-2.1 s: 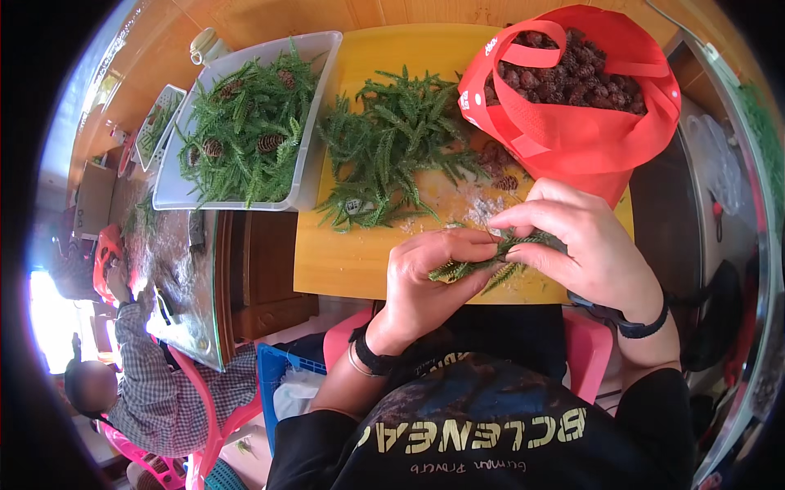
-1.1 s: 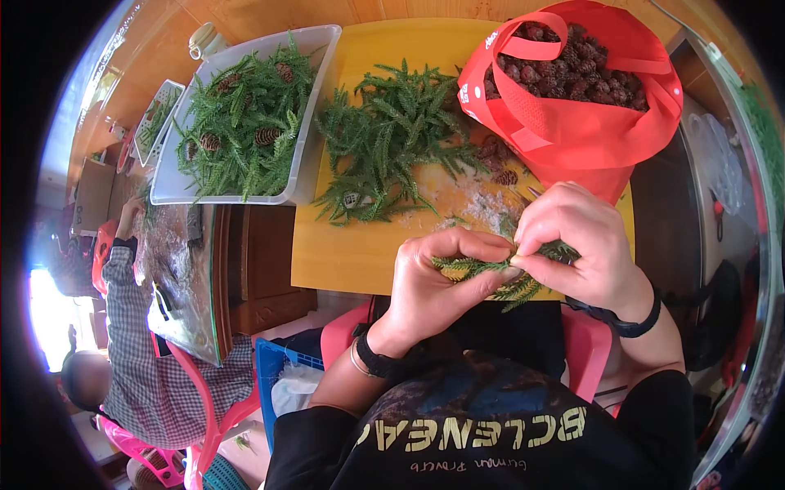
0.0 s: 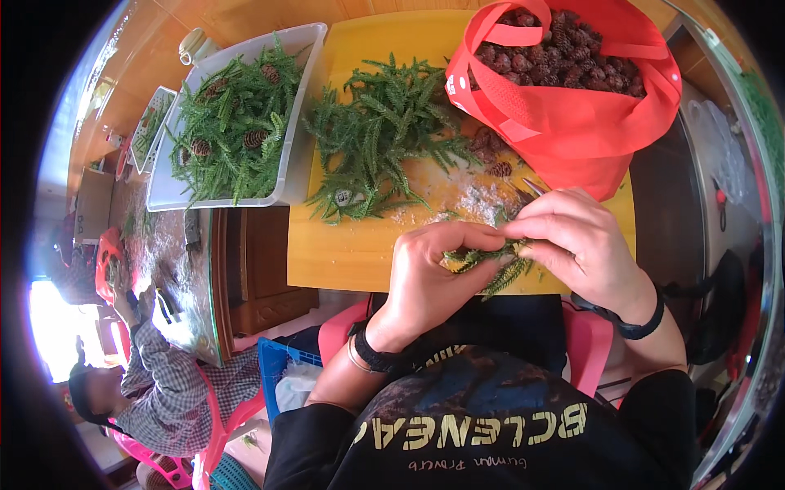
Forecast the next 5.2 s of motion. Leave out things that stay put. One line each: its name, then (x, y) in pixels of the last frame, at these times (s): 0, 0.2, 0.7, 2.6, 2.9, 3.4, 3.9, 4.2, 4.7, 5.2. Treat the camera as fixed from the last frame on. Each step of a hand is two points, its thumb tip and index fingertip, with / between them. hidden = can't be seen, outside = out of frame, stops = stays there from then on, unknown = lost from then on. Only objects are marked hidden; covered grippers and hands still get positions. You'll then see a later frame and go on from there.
green artificial pine sprig with pine cone: (503, 255) (516, 253) (507, 276) (489, 290) (497, 251) (481, 179) (464, 205) (470, 230) (484, 260) (504, 305)
yellow and black needle-nose pliers: (537, 189) (537, 189) (567, 214) (562, 261) (568, 242) (549, 227) (569, 237) (572, 217) (549, 211) (521, 199)
left hand: (499, 261)/(492, 247) (491, 264)/(486, 249) (483, 284)/(470, 260) (472, 292)/(463, 266) (480, 256)/(469, 239) (468, 204)/(463, 191) (448, 213)/(436, 197) (450, 235)/(440, 214) (463, 267)/(455, 237) (494, 307)/(491, 280)
right hand: (530, 251)/(523, 236) (582, 235)/(578, 192) (590, 247)/(584, 222) (578, 301)/(606, 275) (591, 278)/(622, 262) (569, 265)/(596, 263) (607, 285)/(593, 260) (592, 246)/(592, 234) (572, 244)/(580, 228) (517, 283)/(522, 269)

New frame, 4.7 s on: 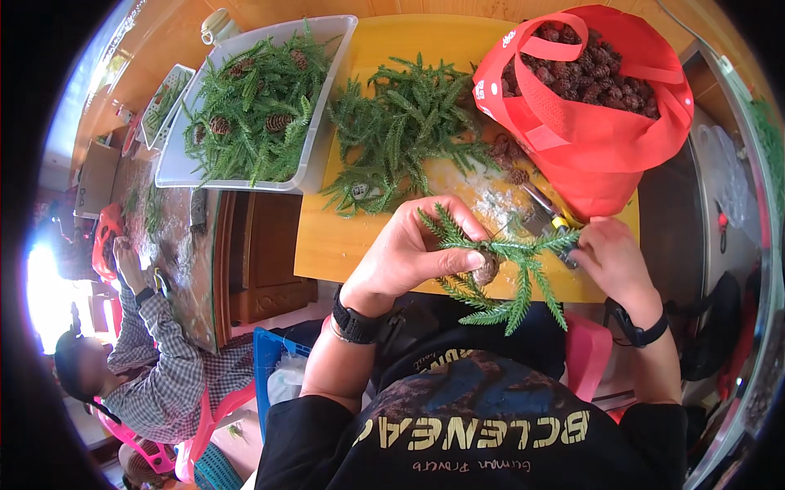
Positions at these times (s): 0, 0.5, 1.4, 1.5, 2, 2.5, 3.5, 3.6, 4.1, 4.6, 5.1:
green artificial pine sprig with pine cone: (503, 260) (519, 306) (519, 306) (521, 310) (511, 270) (521, 306) (520, 316) (520, 318) (522, 300) (515, 272) (525, 305)
yellow and black needle-nose pliers: (561, 219) (546, 203) stops
left hand: (483, 266)/(475, 236) (509, 307)/(507, 280) (509, 300)/(511, 276) (510, 311)/(514, 288) (500, 278)/(507, 255) (510, 307)/(516, 279) (509, 317)/(519, 291) (510, 319)/(520, 294) (510, 304)/(514, 281) (506, 278)/(512, 257) (514, 313)/(520, 287)
right hand: (579, 254)/(588, 239) (534, 284)/(538, 272) (548, 273)/(533, 253) (544, 287)/(532, 269) (546, 263)/(553, 249) (554, 285)/(550, 271) (558, 290)/(554, 275) (555, 288)/(554, 278) (563, 275)/(554, 254) (559, 267)/(560, 250) (560, 287)/(564, 273)

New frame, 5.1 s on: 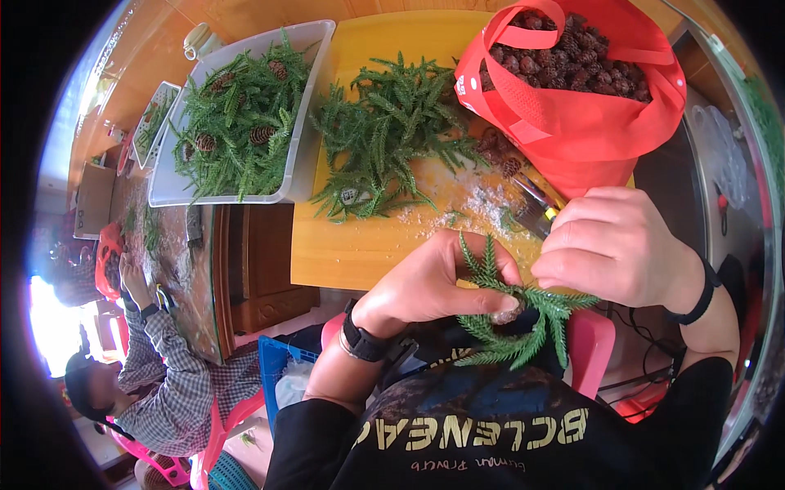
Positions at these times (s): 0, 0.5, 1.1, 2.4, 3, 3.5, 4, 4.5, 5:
green artificial pine sprig with pine cone: (518, 304) (515, 305) (510, 294) (507, 262) (474, 286) (453, 301) (451, 306) (455, 305) (489, 248)
yellow and black needle-nose pliers: (549, 208) (549, 208) (549, 208) (554, 212) (604, 240) (560, 251) (562, 255) (568, 252) (574, 235)
left hand: (508, 312)/(513, 286) (504, 306)/(509, 281) (499, 296)/(498, 272) (494, 277)/(488, 248) (461, 252)/(477, 252) (472, 269)/(479, 285) (473, 279)/(478, 298) (477, 276)/(477, 286) (480, 240)/(477, 230)
right hand: (554, 284)/(556, 270) (557, 276)/(549, 263) (553, 267)/(551, 248) (558, 243)/(570, 216) (596, 271)/(610, 259) (571, 274)/(582, 258) (572, 272)/(586, 259) (582, 266)/(596, 259) (594, 253)/(607, 244)

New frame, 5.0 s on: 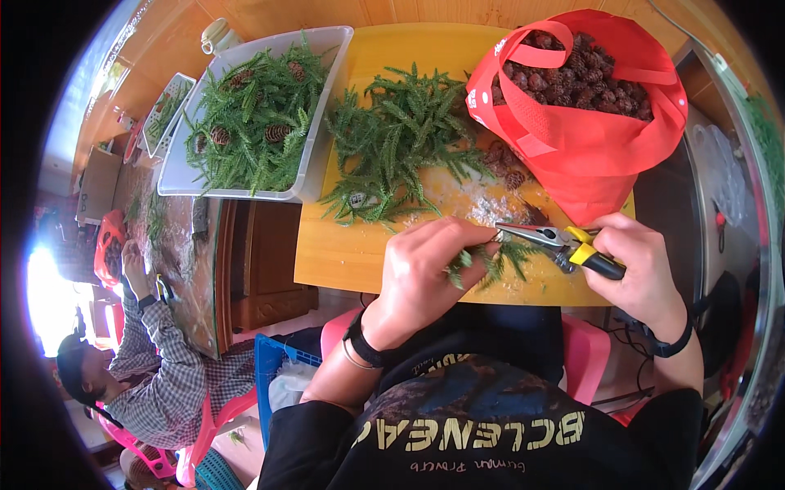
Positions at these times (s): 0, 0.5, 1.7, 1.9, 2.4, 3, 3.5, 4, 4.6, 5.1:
green artificial pine sprig with pine cone: (493, 255) (497, 266) (489, 254) (492, 257) (498, 260) (488, 264) (485, 266) (485, 265) (485, 268) (500, 298)
yellow and black needle-nose pliers: (574, 246) (569, 247) (570, 244) (575, 243) (587, 246) (588, 254) (587, 257) (587, 256) (595, 276) (605, 296)
left hand: (484, 248)/(483, 237) (486, 260)/(486, 244) (490, 259)/(478, 239) (494, 261)/(481, 242) (497, 263)/(484, 246) (486, 257)/(477, 247) (485, 261)/(476, 250) (480, 261)/(474, 249) (484, 268)/(475, 256) (491, 300)/(498, 282)
right hand: (593, 264)/(605, 255) (589, 274)/(606, 258) (589, 273)/(607, 254) (597, 271)/(615, 256) (607, 275)/(628, 260) (605, 283)/(628, 268) (603, 289)/(621, 273) (605, 284)/(628, 269) (615, 299)/(635, 273) (623, 315)/(622, 306)

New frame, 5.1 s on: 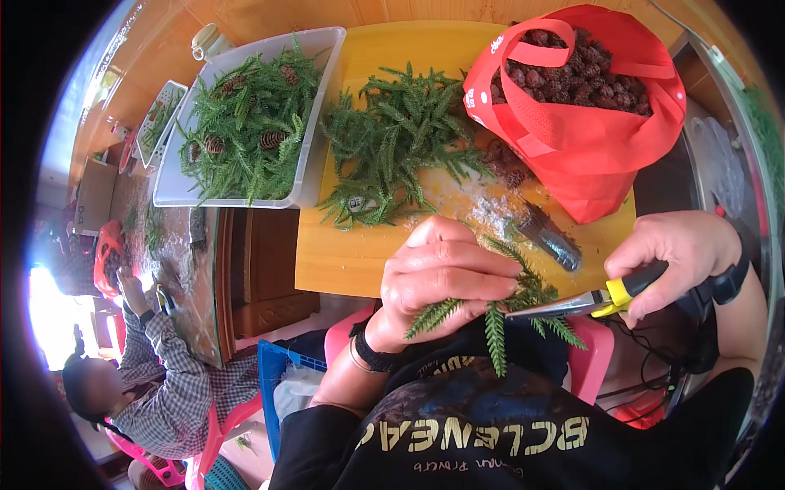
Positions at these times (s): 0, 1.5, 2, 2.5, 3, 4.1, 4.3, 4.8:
green artificial pine sprig with pine cone: (505, 304) (477, 272) (475, 272) (482, 273) (481, 290) (497, 303) (492, 311) (493, 311)
yellow and black needle-nose pliers: (610, 298) (574, 252) (570, 255) (568, 249) (567, 252) (576, 238) (574, 242) (581, 256)
left hand: (497, 307)/(503, 287) (474, 273)/(466, 257) (470, 269)/(465, 257) (469, 262)/(465, 258) (470, 271)/(465, 269) (483, 296)/(490, 277) (485, 295)/(484, 297) (487, 297)/(486, 303)
right hand: (627, 316)/(626, 306) (603, 275)/(616, 258) (593, 283)/(606, 266) (592, 276)/(605, 260) (590, 277)/(605, 259) (599, 250)/(605, 236) (604, 248)/(615, 235) (612, 265)/(627, 246)

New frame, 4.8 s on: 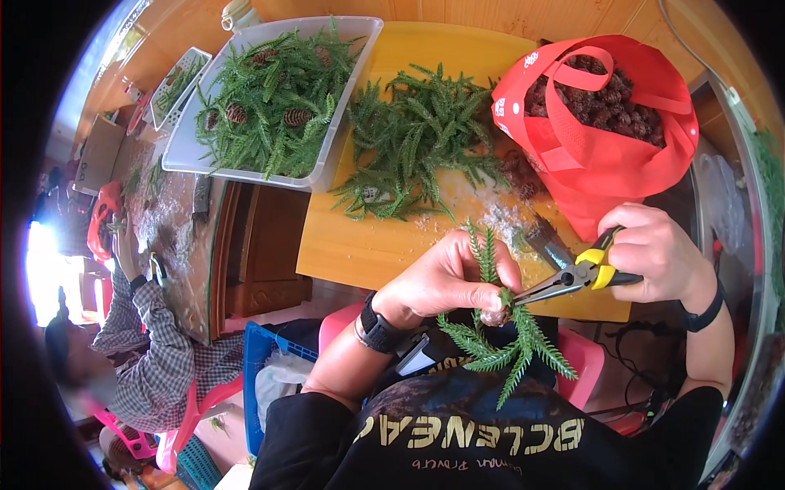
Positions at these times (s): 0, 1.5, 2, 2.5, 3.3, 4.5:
green artificial pine sprig with pine cone: (505, 312) (513, 296) (513, 299) (508, 318) (516, 293) (512, 250)
yellow and black needle-nose pliers: (587, 271) (586, 264) (588, 263) (582, 271) (592, 263) (599, 254)
left hand: (504, 297)/(497, 304) (504, 294)/(501, 275) (507, 288)/(506, 270) (503, 310)/(502, 301) (506, 291)/(506, 271) (503, 266)/(502, 245)
right hand: (615, 282)/(632, 266) (601, 281)/(615, 268) (603, 283)/(612, 270) (604, 282)/(612, 267) (609, 289)/(621, 269) (603, 283)/(615, 270)

